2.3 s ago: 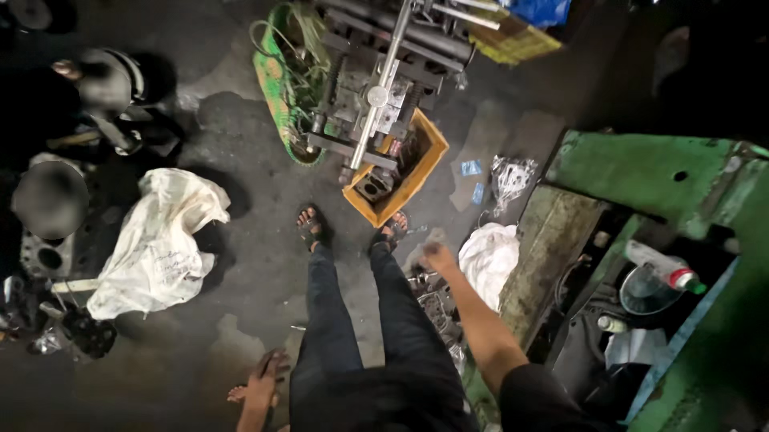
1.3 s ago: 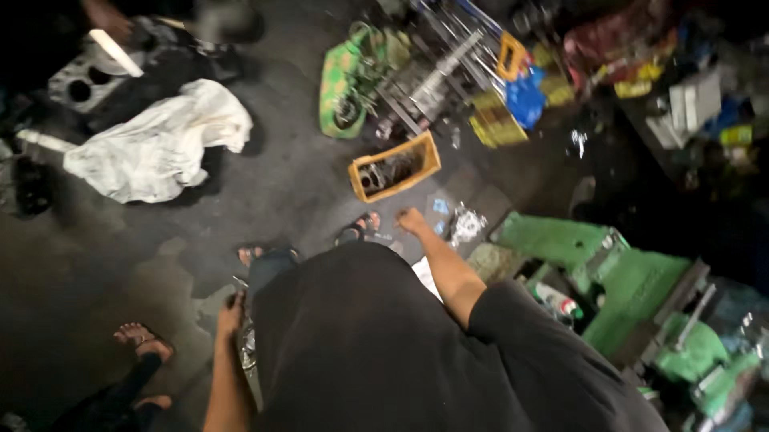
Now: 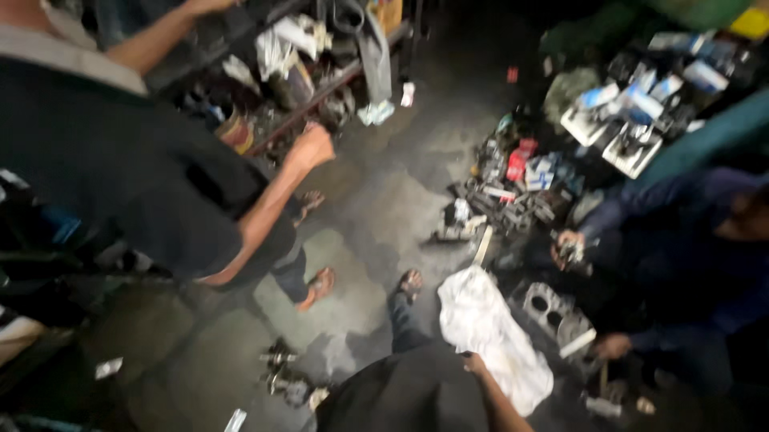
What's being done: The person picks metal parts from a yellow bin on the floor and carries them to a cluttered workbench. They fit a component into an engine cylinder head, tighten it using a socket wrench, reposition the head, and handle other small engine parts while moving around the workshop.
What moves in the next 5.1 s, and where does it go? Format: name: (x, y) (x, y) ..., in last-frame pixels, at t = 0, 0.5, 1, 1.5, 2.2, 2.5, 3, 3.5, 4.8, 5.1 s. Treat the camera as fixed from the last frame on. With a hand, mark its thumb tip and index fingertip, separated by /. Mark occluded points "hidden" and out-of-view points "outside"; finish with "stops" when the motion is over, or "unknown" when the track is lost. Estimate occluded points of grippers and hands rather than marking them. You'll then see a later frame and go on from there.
left hand: (313, 392)/(312, 407) (332, 232)/(335, 233) (296, 203)/(295, 201) (298, 147)/(306, 156) (239, 3)/(241, 7) (228, 13)/(231, 18) outside outside outside outside
right hand: (455, 345)/(455, 349) (425, 177)/(418, 176) (368, 135)/(362, 139) (289, 54)/(284, 53) outside outside outside outside outside outside

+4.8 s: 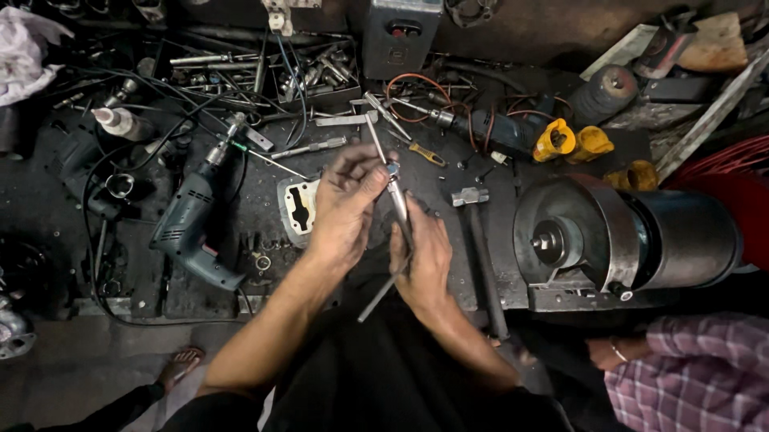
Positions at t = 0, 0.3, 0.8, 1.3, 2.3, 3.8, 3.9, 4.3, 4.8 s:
T-handle tool with blue cutter head: (399, 204) (387, 196) (382, 202) (369, 208) (358, 229) (351, 235) (351, 228) (356, 246) (355, 255)
left hand: (382, 175)/(374, 150) (368, 178)/(349, 152) (358, 174)/(363, 159) (352, 184)/(343, 181) (334, 220)/(321, 142) (341, 229)/(338, 206) (345, 230)/(331, 208) (345, 237)/(332, 220) (333, 252)/(341, 214)
right hand: (396, 225)/(411, 199) (395, 221)/(402, 194) (384, 224)/(394, 199) (378, 231)/(384, 205) (373, 259)/(373, 224) (365, 257)/(368, 232) (369, 246)/(367, 220) (366, 260)/(369, 239) (376, 280)/(371, 251)

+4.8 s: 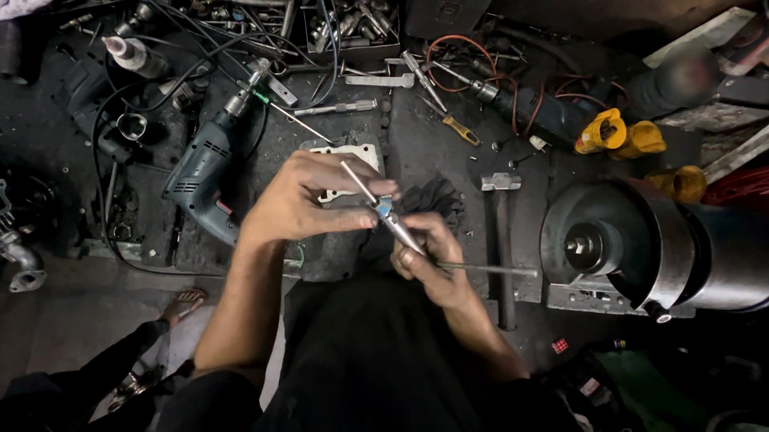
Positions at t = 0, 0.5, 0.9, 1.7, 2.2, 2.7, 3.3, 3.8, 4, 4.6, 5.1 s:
T-handle tool with blue cutter head: (399, 230) (398, 212) (398, 207) (391, 216) (395, 217) (401, 225) (416, 228) (426, 216) (444, 228) (483, 205) (442, 216)
left hand: (373, 223)/(386, 183) (381, 206)/(376, 181) (376, 195)/(369, 176) (359, 187)/(349, 172) (383, 215)/(370, 182) (361, 180)/(353, 128) (375, 174)/(313, 62) (385, 229)/(320, 87) (381, 169)/(307, 52) (384, 201)/(314, 83) (367, 227)/(294, 103)
right hand: (408, 256)/(406, 225) (406, 223)/(411, 206) (401, 220)/(411, 200) (390, 229)/(398, 207) (394, 229)/(405, 210) (400, 244)/(412, 215) (410, 246)/(420, 214) (412, 236)/(427, 206) (434, 247)/(448, 213) (462, 228)/(480, 202) (427, 241)/(441, 212)

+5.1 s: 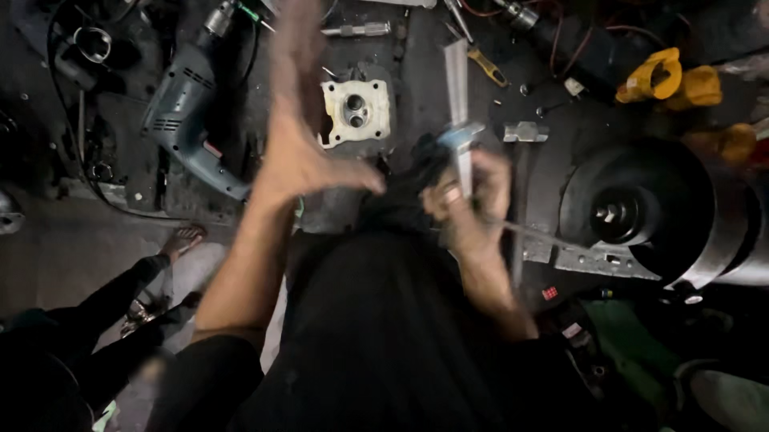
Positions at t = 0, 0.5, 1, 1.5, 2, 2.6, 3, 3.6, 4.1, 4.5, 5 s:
T-handle tool with blue cutter head: (464, 168) (394, 219) (298, 210) (304, 207) (377, 196) (448, 124) stops
finned metal cylinder head: (353, 113) (353, 113) (353, 113) (353, 113) (353, 113) (353, 113) (353, 113) (350, 134) (350, 131) (356, 148) (356, 148)
small engine valve: hidden hidden hidden hidden hidden hidden hidden (501, 137) (411, 153) (409, 170) (358, 145)
left hand: (378, 178)/(290, 12) (355, 226)/(344, 114) (292, 217)/(281, 192) (299, 207)/(301, 184) (333, 182)/(338, 150) (287, 134)/(351, 79) (287, 141)/(361, 83) (313, 179)/(317, 111) (367, 184)/(323, 137) (338, 199)/(314, 164) (349, 197)/(315, 158)
right hand: (444, 196)/(462, 162) (394, 239)/(405, 205) (313, 242)/(312, 208) (314, 232)/(312, 202) (374, 214)/(388, 184) (487, 113)/(515, 87) (532, 78)/(541, 71) (513, 128)/(523, 131) (416, 160)/(435, 131) (405, 175)/(427, 142) (365, 148)/(369, 135)

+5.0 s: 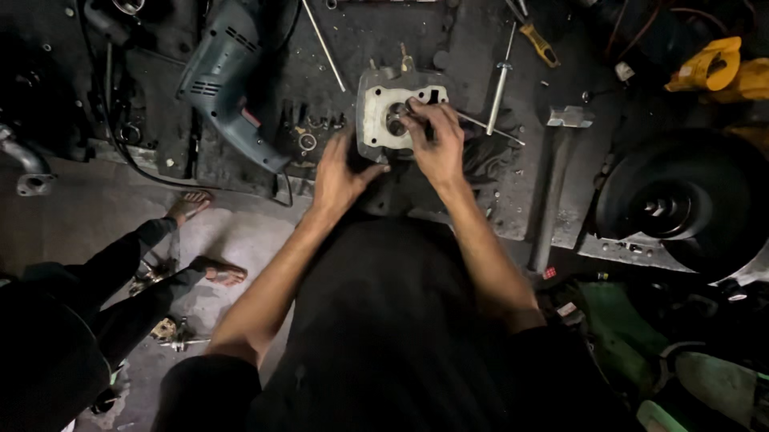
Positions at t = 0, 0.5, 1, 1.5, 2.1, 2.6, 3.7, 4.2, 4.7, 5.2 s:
finned metal cylinder head: (398, 118) (398, 118) (400, 117) (398, 120) (398, 120) (398, 120) (420, 76) (438, 40) (435, 35) (446, 32)
small engine valve: (401, 114) (399, 117) (406, 116) (438, 121) (457, 122) (402, 115) hidden hidden hidden hidden
left hand: (385, 169)/(353, 125) (383, 171)/(353, 125) (381, 172)/(363, 116) (394, 187)/(384, 144) (368, 144)/(350, 134) (361, 174)/(335, 144) (433, 69)/(382, 47) (447, 6)/(394, 14) (444, 0)/(381, 31) (438, 92)/outside
right hand: (408, 118)/(415, 105) (406, 119)/(413, 106) (413, 118)/(425, 103) (447, 120)/(463, 103) (452, 130)/(467, 117) (407, 120)/(412, 112) (446, 17)/(440, 8) outside outside/(460, 7) outside

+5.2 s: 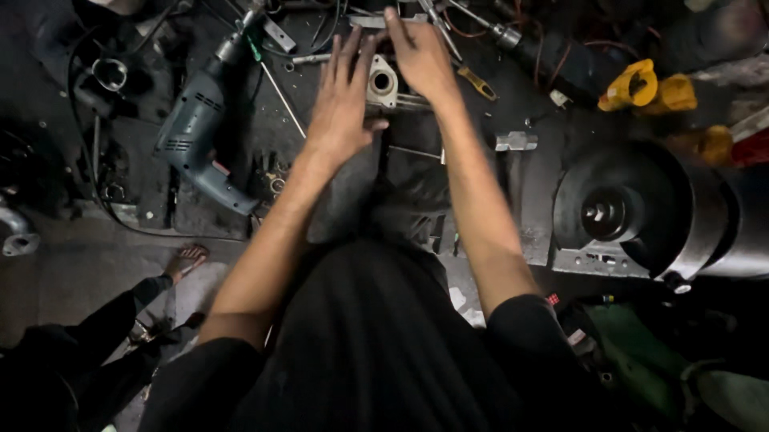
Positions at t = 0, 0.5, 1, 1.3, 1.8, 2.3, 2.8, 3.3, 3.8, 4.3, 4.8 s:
finned metal cylinder head: (384, 82) (383, 88) (384, 92) (383, 92) (379, 91) (379, 88) (385, 93) outside hidden hidden hidden
left hand: (385, 131)/(369, 37) (372, 119)/(372, 41) (383, 141)/(363, 38) (382, 138)/(364, 39) (377, 128)/(360, 40) (378, 131)/(355, 36) (383, 121)/(355, 52) outside unknown
right hand: (385, 14)/(382, 39) (386, 22)/(381, 40) (382, 27)/(382, 35) (387, 33)/(387, 38) (386, 31)/(382, 40) (390, 16)/(380, 18) (445, 100)/(431, 75) outside outside outside outside

